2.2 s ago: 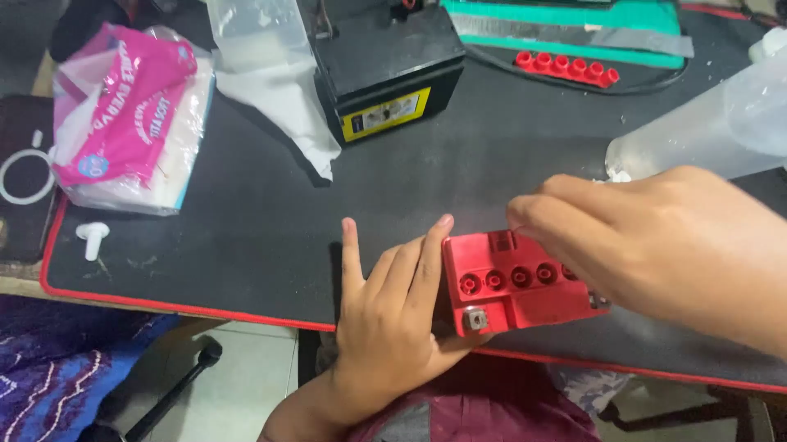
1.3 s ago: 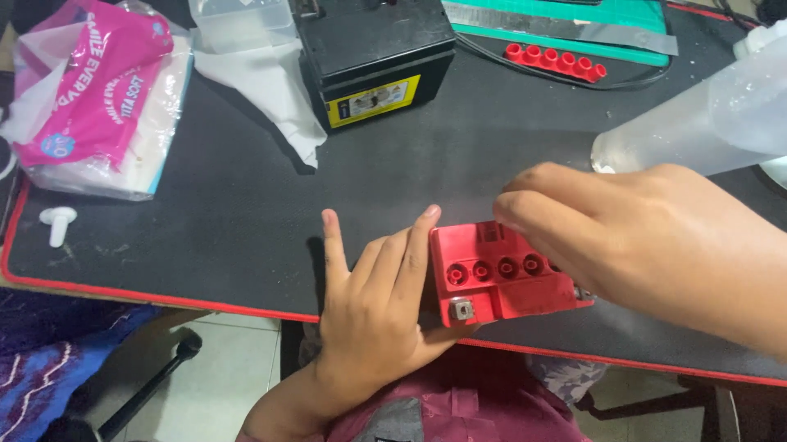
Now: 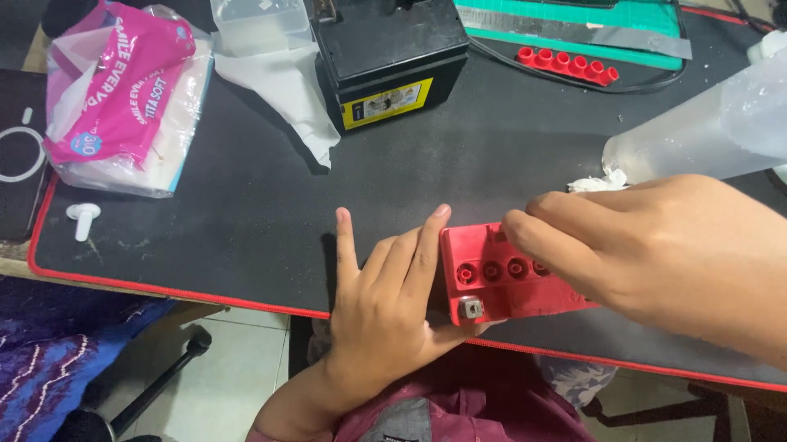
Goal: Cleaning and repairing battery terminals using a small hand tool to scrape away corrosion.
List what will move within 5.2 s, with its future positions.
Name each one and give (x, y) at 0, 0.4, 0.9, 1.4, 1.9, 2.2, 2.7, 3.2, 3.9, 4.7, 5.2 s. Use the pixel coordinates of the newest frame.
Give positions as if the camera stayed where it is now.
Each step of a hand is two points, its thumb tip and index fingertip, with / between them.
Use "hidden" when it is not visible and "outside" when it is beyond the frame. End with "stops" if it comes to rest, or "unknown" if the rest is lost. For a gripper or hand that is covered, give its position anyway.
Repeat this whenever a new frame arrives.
right hand: (596, 223)/(541, 228) (564, 231)/(536, 224) (577, 225)/(534, 215) (570, 225)/(530, 210) (595, 199)/(547, 199) (536, 212)/(525, 213) (538, 228)/(521, 230) (547, 202)/(554, 237) (540, 209)/(532, 227) (594, 229)/(593, 192) (618, 218)/(593, 201)

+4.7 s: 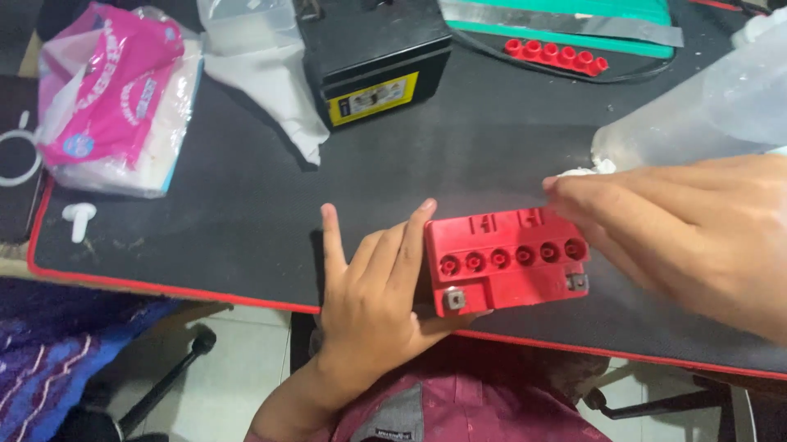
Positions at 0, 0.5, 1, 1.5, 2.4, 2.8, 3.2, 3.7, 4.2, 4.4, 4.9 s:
red-topped motorcycle battery: (507, 260) (507, 259) (507, 258) (507, 259) (525, 250) (524, 261) (534, 286) (535, 297) stops
thin metal needle tool: hidden hidden hidden hidden (593, 219) (596, 219) (604, 239) (589, 260) hidden hidden hidden
left hand: (491, 315)/(425, 208) (492, 315)/(425, 209) (487, 307)/(427, 208) (489, 313)/(428, 208) (508, 344)/(432, 201) (516, 306)/(457, 208) (486, 273)/(473, 234) (475, 277)/(472, 252) (471, 268)/(472, 255) (462, 273)/(469, 247) (470, 272)/(470, 244)
right hand: (572, 221)/(570, 185) (598, 210)/(572, 193) (605, 216)/(572, 209) (601, 204)/(578, 199) (604, 208)/(602, 208) (609, 209)/(601, 215) (618, 229)/(615, 228) (604, 250)/(603, 244) (614, 288)/(604, 275) (581, 298)/(564, 280) (600, 290)/(564, 273)

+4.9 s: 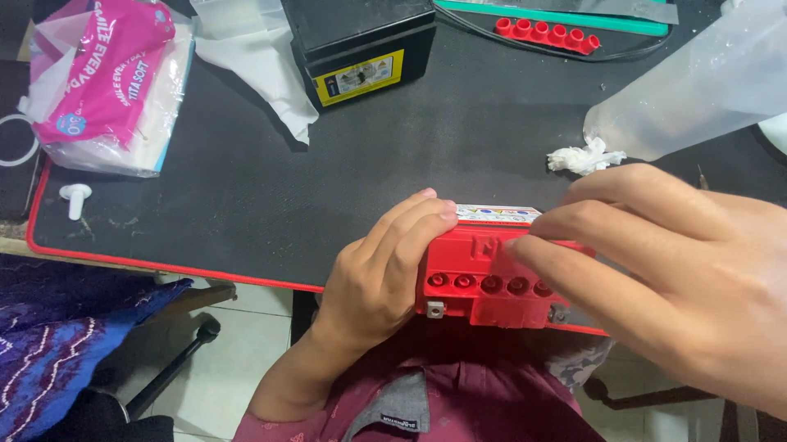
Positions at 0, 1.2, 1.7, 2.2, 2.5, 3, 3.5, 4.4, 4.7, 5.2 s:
red-topped motorcycle battery: (504, 269) (503, 268) (502, 266) (497, 254) (497, 259) (501, 261) (506, 265) stops
left hand: (446, 245)/(444, 216) (442, 244)/(446, 214) (432, 238)/(441, 209) (432, 237)/(433, 197) (444, 246)/(435, 199) (433, 237)/(437, 202) (452, 251)/(441, 215) (446, 248)/(444, 222) stops
right hand: (565, 255)/(531, 239) (553, 227)/(530, 214) (546, 218)/(521, 219) (502, 217)/(508, 217) (495, 218)/(508, 218) (528, 179)/(531, 189) (565, 187)/(567, 185) (549, 230)/(544, 233) (548, 239)/(543, 230) (565, 224)/(550, 227)

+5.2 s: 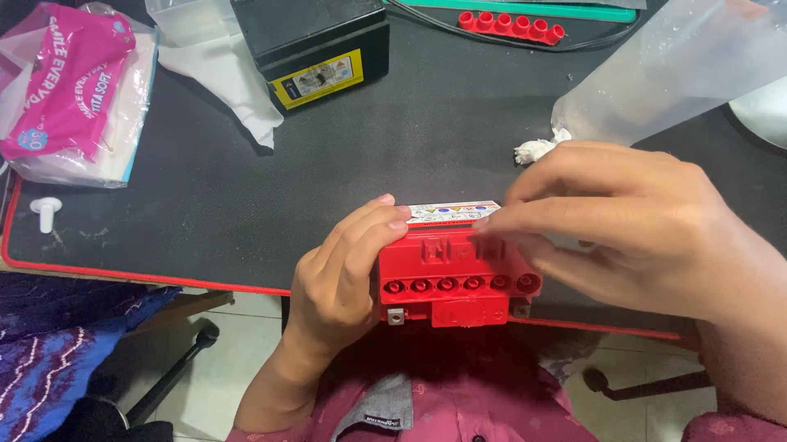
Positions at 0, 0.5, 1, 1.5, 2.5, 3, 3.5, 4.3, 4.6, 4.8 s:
right hand: (510, 226)/(494, 229) (516, 233)/(489, 246) (511, 219)/(491, 231) (511, 224)/(496, 243) (503, 223)/(486, 237) (503, 215)/(485, 217) (498, 216)/(488, 211) (514, 222)/(504, 220) (517, 218)/(511, 209) (498, 217)/(518, 209)

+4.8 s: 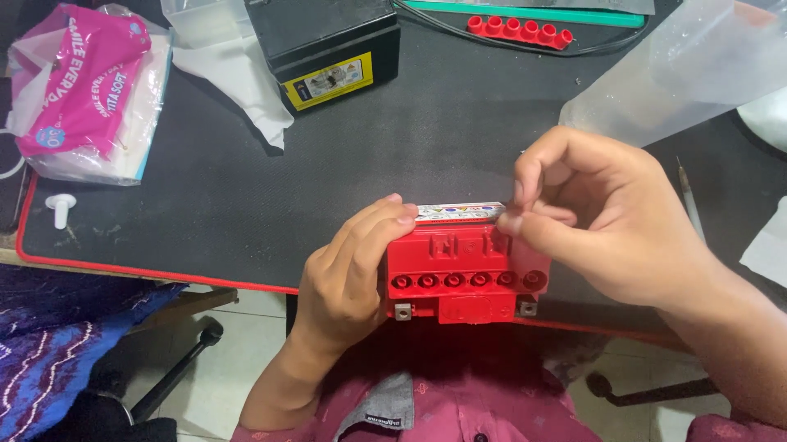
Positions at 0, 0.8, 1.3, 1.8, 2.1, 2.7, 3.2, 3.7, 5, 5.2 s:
red-topped motorcycle battery: (467, 264) (467, 264) (466, 263) (462, 260) (462, 261) (465, 261) (465, 261) (464, 263) (457, 231) (457, 230)
left hand: (407, 250)/(402, 220) (407, 250)/(401, 222) (415, 250)/(399, 217) (397, 244)/(397, 214) (394, 242)/(399, 216) (412, 246)/(401, 214) (417, 251)/(402, 213) (412, 250)/(400, 212) (454, 290)/(388, 186) (454, 290)/(389, 184)
right hand: (505, 217)/(525, 209) (520, 215)/(527, 213) (509, 207)/(537, 203) (490, 210)/(473, 210) (480, 226)/(462, 219) (490, 207)/(477, 208) (487, 202)/(473, 200) (542, 168)/(502, 161) (510, 177)/(479, 172) (507, 182)/(484, 174)

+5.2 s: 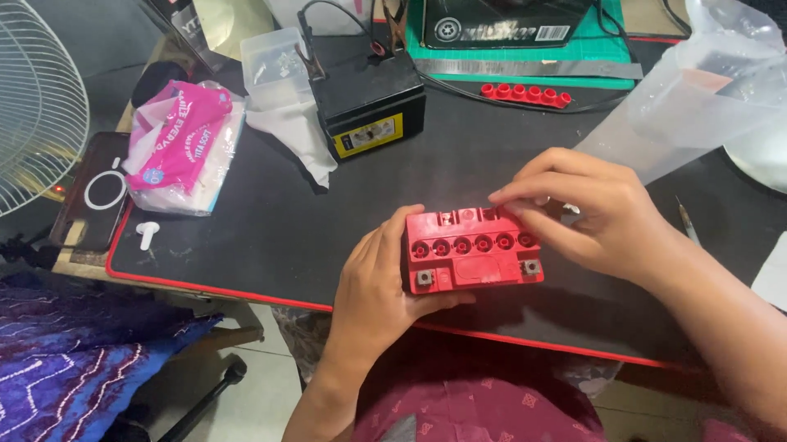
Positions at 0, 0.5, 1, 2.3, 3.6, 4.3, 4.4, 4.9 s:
left hand: (472, 301)/(416, 211) (474, 299)/(408, 208) (474, 295)/(416, 248) (472, 297)/(410, 202) (473, 294)/(412, 205) (474, 296)/(412, 205) (474, 296)/(414, 204) (482, 290)/(407, 199)
right hand: (513, 207)/(494, 200) (514, 207)/(499, 202) (513, 212)/(501, 212) (546, 251)/(534, 247) (550, 244)/(544, 241) (546, 247)/(544, 244) (546, 250)/(549, 245) (532, 243)/(543, 232)

